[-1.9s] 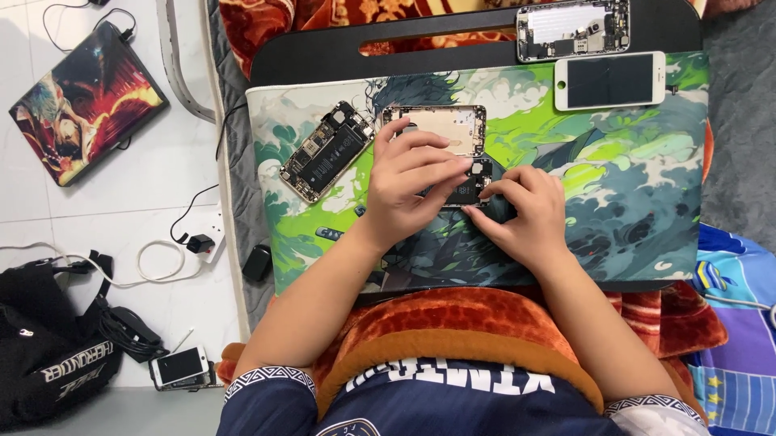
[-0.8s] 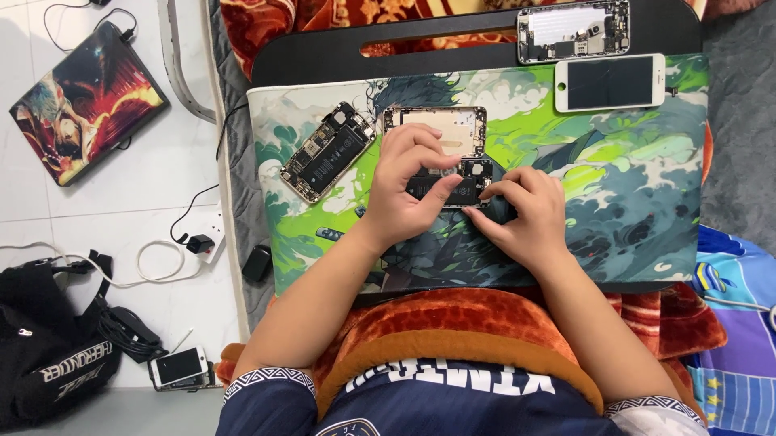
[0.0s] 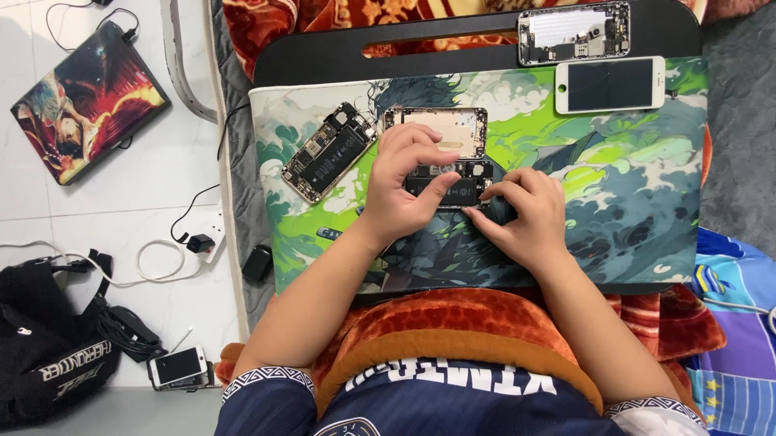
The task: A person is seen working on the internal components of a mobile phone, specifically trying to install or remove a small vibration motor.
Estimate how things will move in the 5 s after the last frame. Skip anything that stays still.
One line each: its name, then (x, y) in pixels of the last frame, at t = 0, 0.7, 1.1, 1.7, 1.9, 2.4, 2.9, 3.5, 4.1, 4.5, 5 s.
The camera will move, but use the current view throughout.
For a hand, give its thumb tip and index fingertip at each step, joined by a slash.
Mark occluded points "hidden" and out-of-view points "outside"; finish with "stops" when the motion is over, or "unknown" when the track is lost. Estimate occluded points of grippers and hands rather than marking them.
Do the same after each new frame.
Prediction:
silver precision screwdriver: hidden hidden hidden hidden (428, 166) (417, 162) hidden hidden hidden hidden (453, 172)
left hand: (462, 174)/(455, 160) (461, 172)/(458, 157) (460, 172)/(459, 157) (450, 159)/(458, 149) (441, 167)/(456, 149) (435, 157)/(425, 154) (452, 162)/(456, 150) (459, 171)/(466, 162) (468, 182)/(468, 177) (468, 187)/(467, 183) (466, 180)/(461, 159)
right hand: (471, 207)/(485, 199) (470, 206)/(486, 198) (471, 206)/(485, 198) (470, 207)/(486, 199) (470, 205)/(486, 199) (473, 203)/(481, 189) (471, 203)/(486, 151) (460, 221)/(468, 163) stops

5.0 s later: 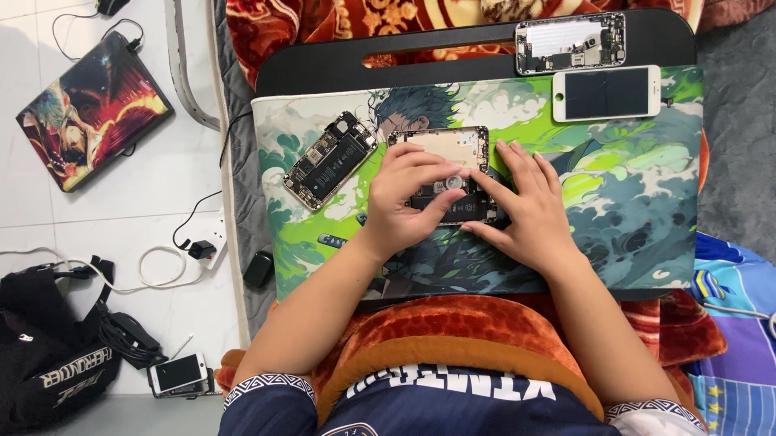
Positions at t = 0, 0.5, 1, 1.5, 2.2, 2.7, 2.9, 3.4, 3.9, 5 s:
left hand: (466, 191)/(461, 170) (468, 195)/(463, 181) (466, 190)/(459, 177) (466, 194)/(465, 177) (472, 202)/(471, 187) (467, 199)/(464, 193) (470, 201)/(461, 191) (467, 198)/(463, 191) (471, 203)/(465, 196) (469, 193)/(457, 188)

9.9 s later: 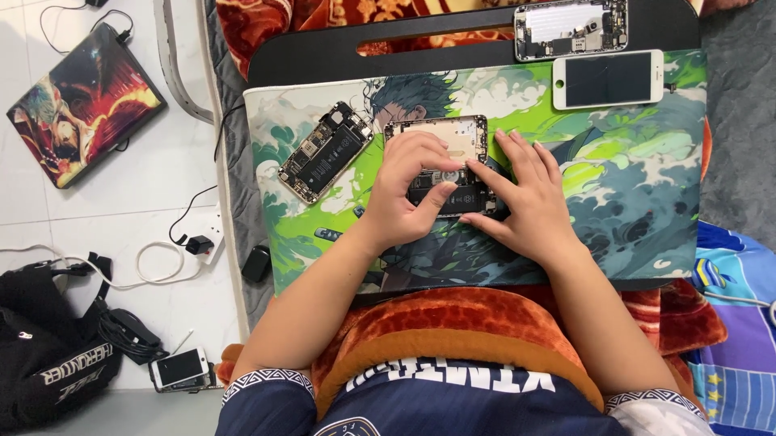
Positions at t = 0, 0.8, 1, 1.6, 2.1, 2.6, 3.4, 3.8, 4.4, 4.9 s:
silver precision screwdriver: (449, 176) hidden hidden hidden hidden (365, 115) (364, 119) (368, 120) (361, 128) (352, 133)
left hand: (458, 183)/(458, 167) (470, 186)/(472, 179) (469, 176)/(462, 184) (464, 171)/(460, 182) (462, 172)/(476, 136) (377, 127)/(328, 82) (354, 115)/(353, 79) (359, 119)/(348, 76) (337, 108)/(381, 84) (348, 128)/(377, 80)

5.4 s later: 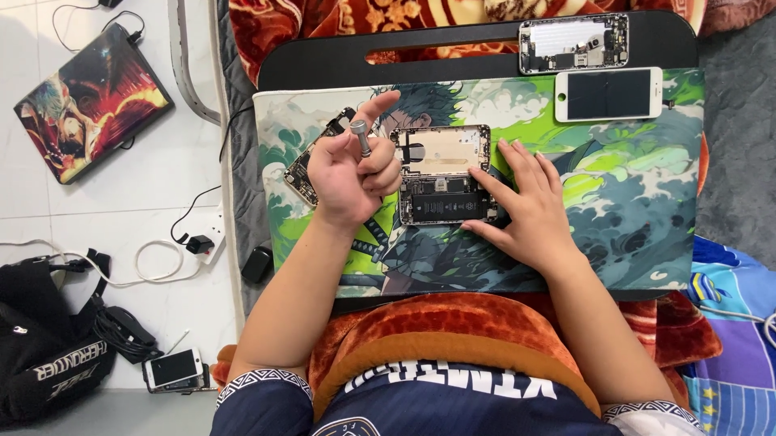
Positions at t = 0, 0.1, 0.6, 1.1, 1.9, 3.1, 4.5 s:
silver precision screwdriver: (363, 138) (363, 139) (361, 138) (353, 138) (354, 139) (346, 135) (348, 141)
left hand: (346, 140)/(394, 88) (347, 139)/(395, 88) (344, 139)/(393, 89) (355, 145)/(387, 89) (337, 141)/(388, 88) (368, 143)/(378, 95) (345, 138)/(380, 95)

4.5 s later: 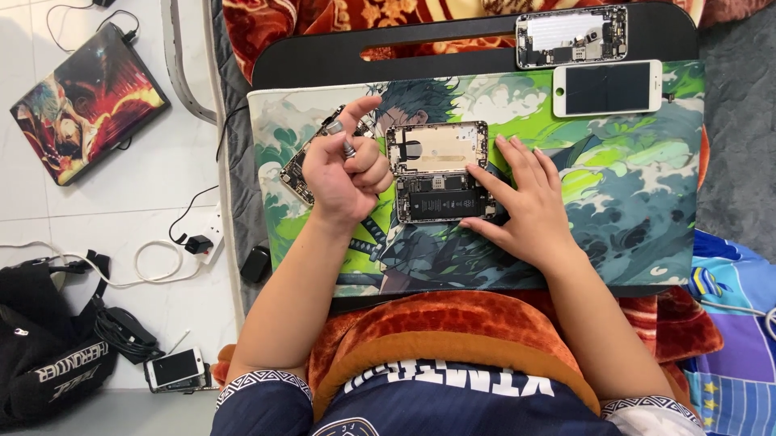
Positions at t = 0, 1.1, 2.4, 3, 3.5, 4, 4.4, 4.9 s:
silver precision screwdriver: (343, 140) (356, 138) (352, 146) (366, 134) (375, 140) (363, 121) (355, 129) (365, 125)
left hand: (340, 138)/(375, 94) (345, 135)/(382, 91) (313, 117)/(393, 100) (373, 150)/(374, 109) (366, 150)/(391, 122) (375, 127)/(369, 100) (361, 139)/(352, 101) (388, 142)/(360, 106)

